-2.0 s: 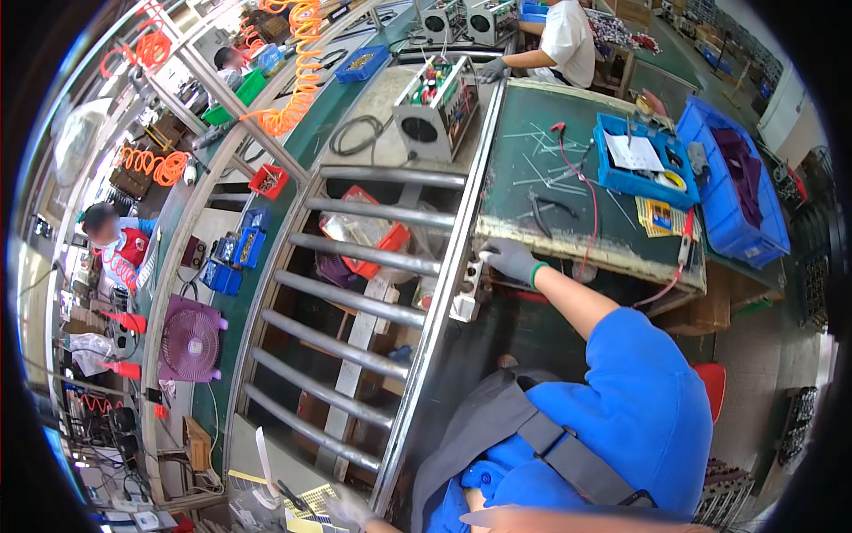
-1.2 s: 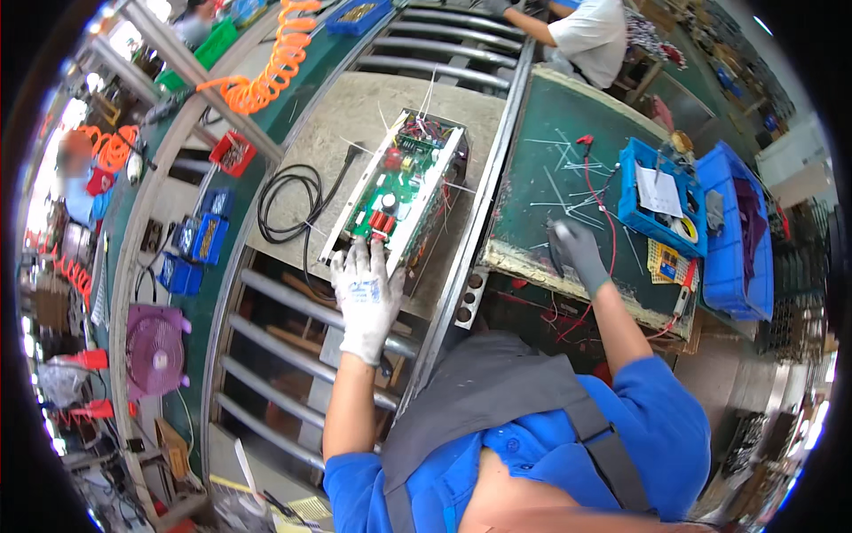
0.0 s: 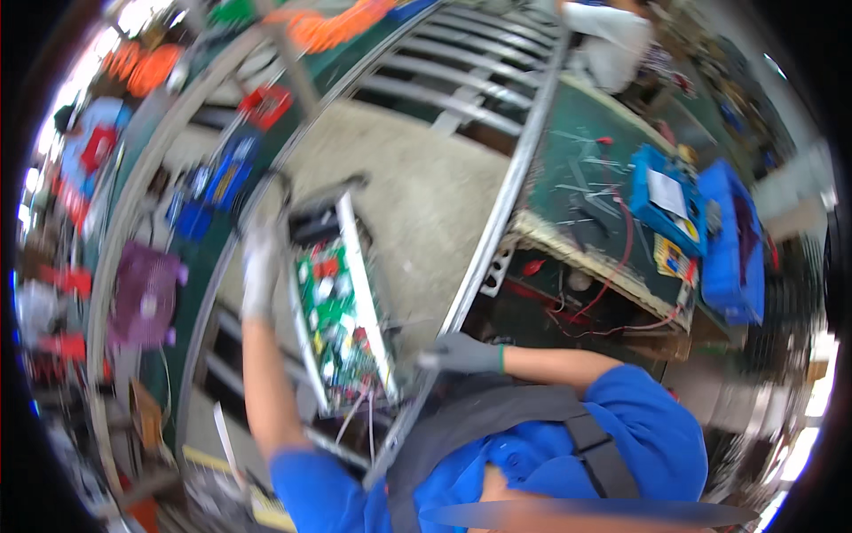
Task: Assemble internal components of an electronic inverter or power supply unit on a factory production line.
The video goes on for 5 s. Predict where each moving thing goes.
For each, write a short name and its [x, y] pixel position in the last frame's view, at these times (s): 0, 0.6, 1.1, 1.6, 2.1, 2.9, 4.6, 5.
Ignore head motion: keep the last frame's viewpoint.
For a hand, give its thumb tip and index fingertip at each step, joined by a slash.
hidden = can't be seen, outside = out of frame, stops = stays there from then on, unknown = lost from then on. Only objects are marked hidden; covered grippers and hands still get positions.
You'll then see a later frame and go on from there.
open inverter unit with green circuit board: [341, 306] [358, 340] [339, 376] [355, 371] stops
black-handled cutting pliers: [586, 224] [586, 224] [586, 224] [575, 209] [478, 364] [434, 320] [417, 415] [409, 417]
grey pallet board: [393, 233] [384, 249] [278, 330] stops
left hand: [273, 243]/[266, 225] [340, 442]/[308, 444] [278, 452]/[272, 442] [410, 451]/[412, 446] [482, 364]/[488, 355] [425, 338]/[431, 339] [402, 435]/[396, 431] [369, 424]/[367, 424]
right hand: [425, 369]/[426, 358] [360, 276]/[357, 278] [523, 240]/[534, 220] [575, 222]/[578, 221] [502, 387]/[478, 357] [453, 322]/[430, 301] [423, 407]/[401, 397] [358, 344]/[332, 318]

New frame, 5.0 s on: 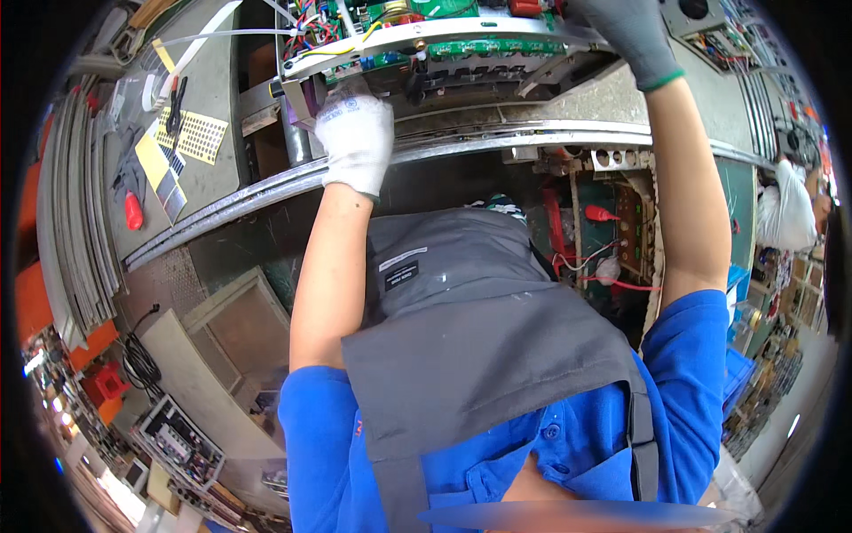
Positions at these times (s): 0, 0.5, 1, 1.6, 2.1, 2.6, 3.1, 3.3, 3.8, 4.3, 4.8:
open inverter unit with green circuit board: [439, 40] [431, 50] [446, 34] [446, 34] [446, 34] [446, 34] [446, 34] [446, 34] [446, 34] [446, 34] [463, 87]
black-handled cutting pliers: [477, 89] [476, 51] [475, 12] [448, 18] [426, 28] [421, 15] outside outside outside outside outside
bunch of white cable tie offcuts: hidden hidden hidden [381, 80] [369, 62] [357, 47] hidden hidden hidden hidden [304, 8]
left hand: [369, 109]/[364, 109] [351, 102]/[345, 89] [291, 171]/[309, 159] [379, 94]/[406, 20] [283, 91]/[284, 46] [366, 53]/[370, 31] [256, 50]/[283, 41] [222, 41]/[250, 33] [270, 10]/[296, 1] outside [311, 6]/[321, 22]
right hand: outside outside [528, 57]/outside [513, 79]/[443, 7] [497, 83]/[433, 29] [489, 78]/[428, 22] [411, 27]/outside [428, 30]/outside [427, 18]/outside [428, 14]/outside [611, 24]/outside

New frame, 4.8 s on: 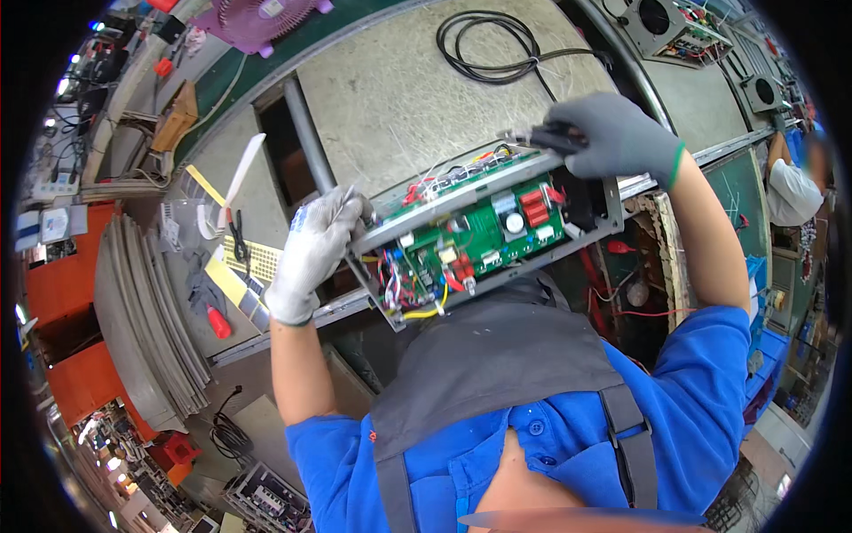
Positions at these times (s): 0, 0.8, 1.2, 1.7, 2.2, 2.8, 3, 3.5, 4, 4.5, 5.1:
open inverter unit with green circuit board: [479, 227] [488, 251] [488, 251] [488, 251] [488, 251] [488, 251] [488, 251] [488, 251] [458, 250] [444, 242] [504, 168]
black-handled cutting pliers: [546, 139] [511, 255] [497, 262] [498, 194] [453, 224] [493, 181] [477, 198] [470, 210] [528, 250] [510, 169] [696, 223]
bunch of white cable tie offcuts: [349, 197] hidden hidden [409, 230] [397, 235] [411, 187] [432, 195] [433, 191] [344, 362] hidden hidden
left hand: [355, 199]/[364, 204] [445, 240]/[456, 242] [436, 237]/[448, 245] [412, 220]/[415, 214] [386, 221]/[396, 223] [430, 189]/[429, 188] [443, 200]/[440, 199] [442, 200]/[437, 201] [340, 348]/[343, 353] [357, 296]/[370, 287] [454, 205]/[450, 166]
right hand: [578, 155]/[559, 126] [558, 260]/[507, 223] [555, 265]/[524, 234] [526, 200]/[491, 174] [476, 216]/[447, 209] [526, 188]/[506, 167] [510, 207]/[476, 184] [499, 215]/[469, 195] [541, 260]/[513, 228] [520, 188]/[498, 147] [681, 222]/[698, 209]

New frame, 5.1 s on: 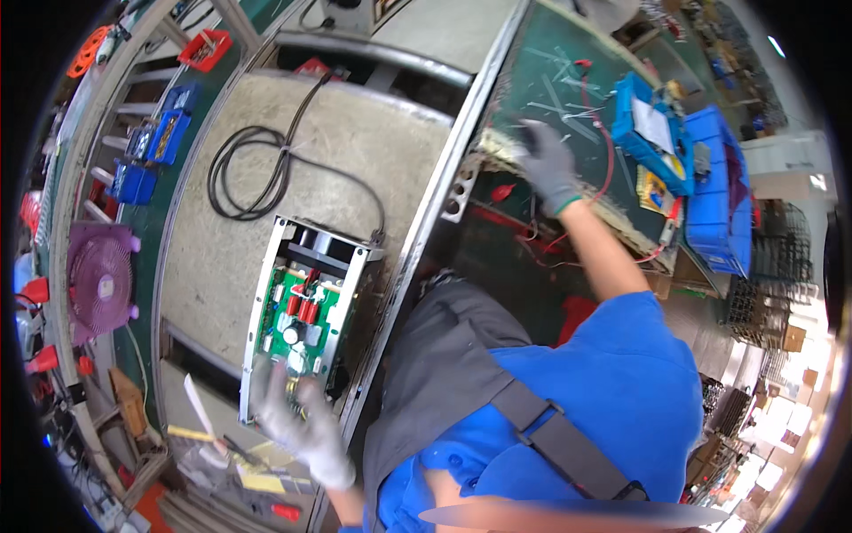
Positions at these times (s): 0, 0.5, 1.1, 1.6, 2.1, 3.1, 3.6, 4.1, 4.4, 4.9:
open inverter unit with green circuit board: [309, 320] [319, 337] [334, 426] [335, 430] [340, 416] [336, 426] [334, 436] [339, 431] [343, 417] [345, 411]
black-handled cutting pliers: [527, 139] [565, 155] [565, 155] [565, 155] [565, 155] [565, 155] hidden hidden hidden hidden
left hand: [304, 381]/[275, 365] [375, 318]/[359, 300] [349, 421]/[290, 399] [356, 427]/[293, 405] [355, 437]/[292, 416] [362, 436]/[302, 413] [364, 434]/[312, 410] [367, 431]/[311, 406] [368, 423]/[306, 403] [369, 421]/[309, 398]
right hand: [514, 152]/[518, 124] [405, 252]/[385, 246] [413, 354]/[409, 343] [409, 371]/[396, 358] [418, 368]/[414, 361] [425, 364]/[417, 357] [438, 365]/[428, 358] [441, 353]/[431, 347] [448, 346]/[444, 341] [442, 341]/[438, 336]

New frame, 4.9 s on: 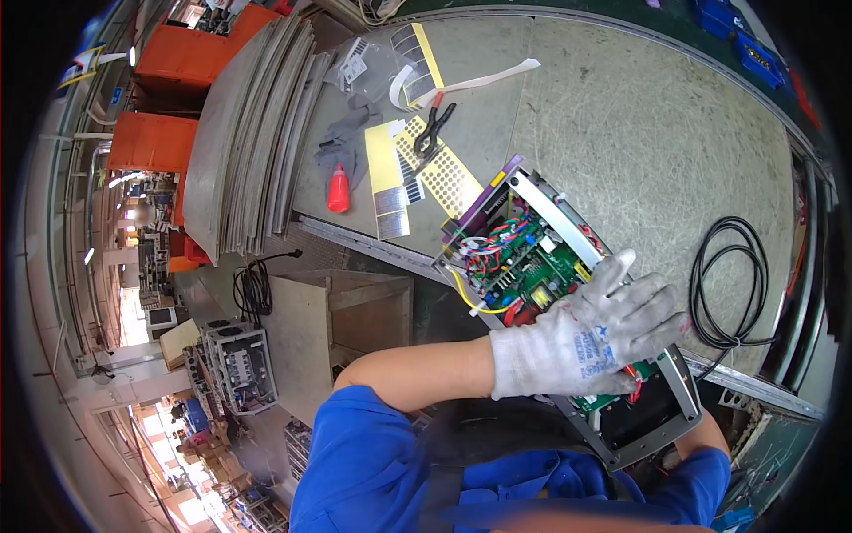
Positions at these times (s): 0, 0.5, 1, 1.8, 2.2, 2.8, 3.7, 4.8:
open inverter unit with green circuit board: [566, 306] [570, 303] [627, 222] [612, 245] stops
yellow sheet of round stickers: [443, 173] [443, 173] [443, 173] [443, 173] [447, 174] [450, 192] [449, 178] [446, 178]
metal tweezers: hidden hidden hidden [450, 193] [464, 157] [426, 142] [536, 163] [434, 198]
left hand: [626, 391]/[681, 321] [624, 380]/[680, 311] [698, 260]/[694, 172] [435, 191]/[429, 183] [434, 179]/[422, 154] [434, 185]/[425, 158] [430, 171]/[423, 147] [452, 160]/[435, 140]
right hand: [605, 390]/[605, 382] [602, 377]/[605, 364] [701, 323]/[704, 316] [447, 182]/[472, 194] [457, 159]/[465, 166] [431, 153]/[440, 151] [517, 184]/[516, 166] [436, 212]/[443, 212]

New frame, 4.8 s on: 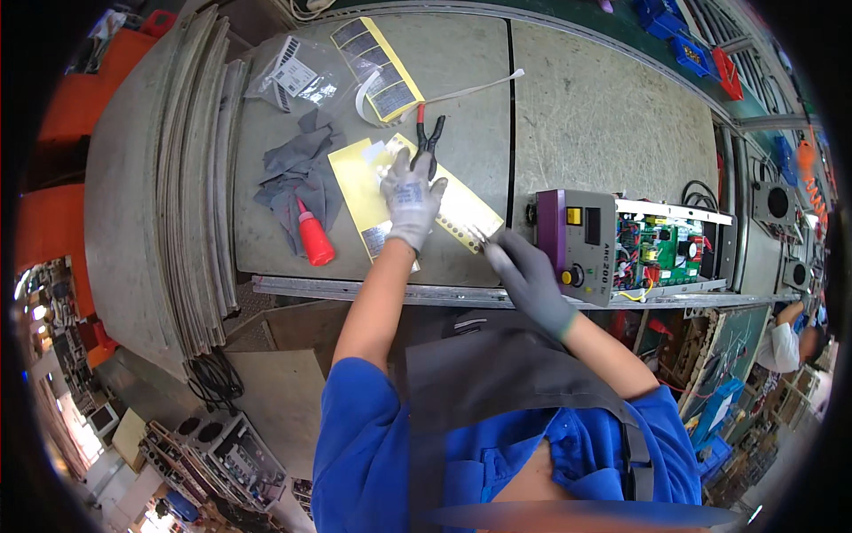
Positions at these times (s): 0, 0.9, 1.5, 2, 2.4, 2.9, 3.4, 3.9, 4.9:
open inverter unit with green circuit board: [628, 248] [628, 248] [628, 248] [628, 248] [628, 248] [628, 248] [607, 178] [618, 191] [606, 177]
black spring clamp with red tip: [426, 139] [296, 197] [391, 161] stops
white barcode label strip: [439, 97] [417, 155] [448, 222] [444, 220] [445, 218] [442, 166] stops
yellow sheet of round stickers: [455, 204] [439, 195] stops
metal tweezers: [479, 236] [438, 151] [470, 217] [454, 217] [454, 217] [751, 294] [723, 225] outside [744, 211]
small white barcode label: hidden hidden hidden hidden [442, 216] [757, 287] [729, 219] outside [745, 200]
left hand: [440, 179]/[417, 158] [319, 220]/[306, 208] [430, 223]/[434, 195] [444, 232]/[442, 199] [441, 231]/[441, 199] [509, 293]/[495, 227] [495, 164]/[491, 155] [517, 180]/[515, 172] [491, 145]/[487, 133]
right hand: [493, 253]/[489, 248] [421, 164]/[423, 168] [469, 221]/[475, 220] [454, 225]/[463, 227] [455, 220]/[462, 219] [726, 300]/[731, 292] [721, 229]/[717, 225] [643, 2]/[638, 5] [744, 219]/[736, 210]

